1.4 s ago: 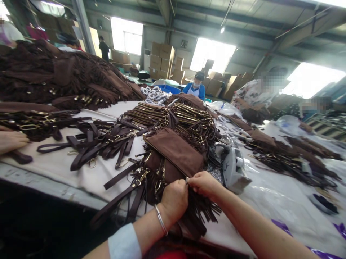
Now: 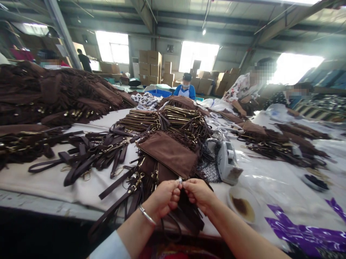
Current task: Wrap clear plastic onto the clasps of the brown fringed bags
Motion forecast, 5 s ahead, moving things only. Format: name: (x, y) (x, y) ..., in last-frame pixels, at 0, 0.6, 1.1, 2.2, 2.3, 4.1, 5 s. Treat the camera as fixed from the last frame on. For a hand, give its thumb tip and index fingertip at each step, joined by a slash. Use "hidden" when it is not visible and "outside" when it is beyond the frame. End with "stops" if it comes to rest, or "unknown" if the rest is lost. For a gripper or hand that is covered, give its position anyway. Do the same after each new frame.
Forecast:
brown fringed bag: (169, 153) (167, 155) (169, 155) (172, 135) (176, 141) (167, 137) (168, 139)
small clear plastic sleeve: (180, 185) (181, 184) (182, 180) (168, 164) stops
left hand: (180, 181)/(179, 187) (183, 186)/(184, 196) (182, 184)/(181, 190) (170, 135)/(169, 135) (173, 145)/(171, 145) (189, 174)/(188, 179) (191, 177)/(188, 181)
right hand: (182, 184)/(184, 187) (183, 184)/(184, 191) (181, 178)/(176, 182) unknown

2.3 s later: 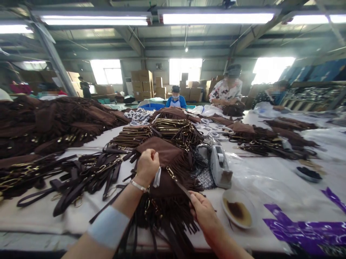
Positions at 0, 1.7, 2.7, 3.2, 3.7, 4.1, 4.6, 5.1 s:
brown fringed bag: (164, 153) (157, 150) (157, 151) (156, 150) (157, 151) (157, 153) stops
long clear plastic sleeve: hidden (201, 153) (200, 158) (204, 160) (183, 192) (182, 194) (190, 226) (203, 230)
left hand: (161, 157)/(159, 158) (178, 184)/(180, 190) (181, 187)/(180, 191) (182, 187)/(180, 191) (183, 187)/(183, 190) (180, 187)/(178, 189) (183, 190)/(180, 194) (180, 207)/(179, 214)
right hand: (190, 194)/(188, 197) (203, 156)/(202, 157) (206, 160)/(205, 155) (209, 166)/(208, 158) (187, 192)/(184, 181) (183, 199)/(181, 182) (191, 210)/(191, 214) (192, 205)/(194, 211)

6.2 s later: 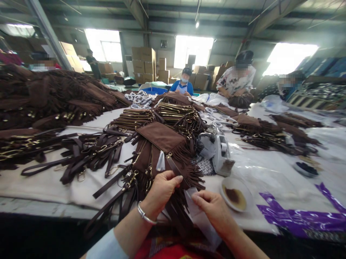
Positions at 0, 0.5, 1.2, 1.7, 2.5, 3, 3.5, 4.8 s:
long clear plastic sleeve: (201, 217) (202, 217) (199, 218) (200, 218) (187, 190) (186, 183) (184, 182) (170, 195)
left hand: (182, 176)/(181, 182) (181, 177)/(180, 183) (189, 185)/(186, 189) (173, 155)/(176, 159) (174, 158)/(176, 163) (172, 163)/(174, 165) (172, 162)/(174, 163) (173, 168)/(173, 172)
right hand: (193, 197)/(193, 203) (193, 197)/(192, 203) (188, 192)/(184, 193) (196, 201)/(197, 211) (177, 160)/(177, 171) (169, 155)/(170, 161) (177, 159)/(179, 168) (175, 156)/(174, 155)

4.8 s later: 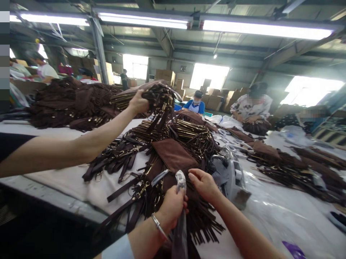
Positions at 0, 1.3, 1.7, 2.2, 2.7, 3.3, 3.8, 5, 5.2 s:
long clear plastic sleeve: (181, 214) (170, 220) (174, 214) (175, 189) (179, 189) (176, 189) (175, 186) stops
left hand: (187, 186)/(186, 190) (179, 192)/(181, 194) (180, 190)/(180, 198) (183, 183)/(180, 193) (185, 184)/(182, 194) (178, 188)/(180, 197) unknown
right hand: (190, 174)/(188, 173) (179, 186)/(176, 187) (176, 190)/(174, 189) (219, 180)/(214, 179) (248, 185)/(246, 188) (218, 197)/(216, 204) (176, 190)/(179, 193) stops

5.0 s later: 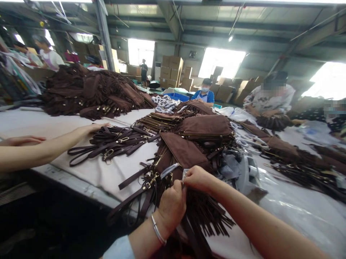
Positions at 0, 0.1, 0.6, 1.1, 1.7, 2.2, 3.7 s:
long clear plastic sleeve: (185, 178) (185, 177) (186, 182) (181, 206) (180, 220) (191, 216) (212, 218)
left hand: (185, 188)/(184, 189) (184, 187)/(183, 184) (185, 184)/(187, 191) (190, 184)/(191, 189) (188, 189)/(191, 197) (196, 188)/(197, 199) (194, 187)/(194, 189)
right hand: (186, 183)/(189, 186) (185, 182)/(188, 185) (192, 182)/(188, 179) (193, 186)/(193, 180) (191, 188)/(189, 183) unknown

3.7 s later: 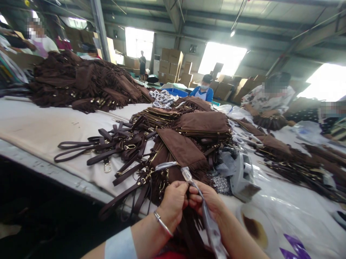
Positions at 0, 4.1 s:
left hand: (190, 183)/(189, 186) (225, 173)/(222, 171)

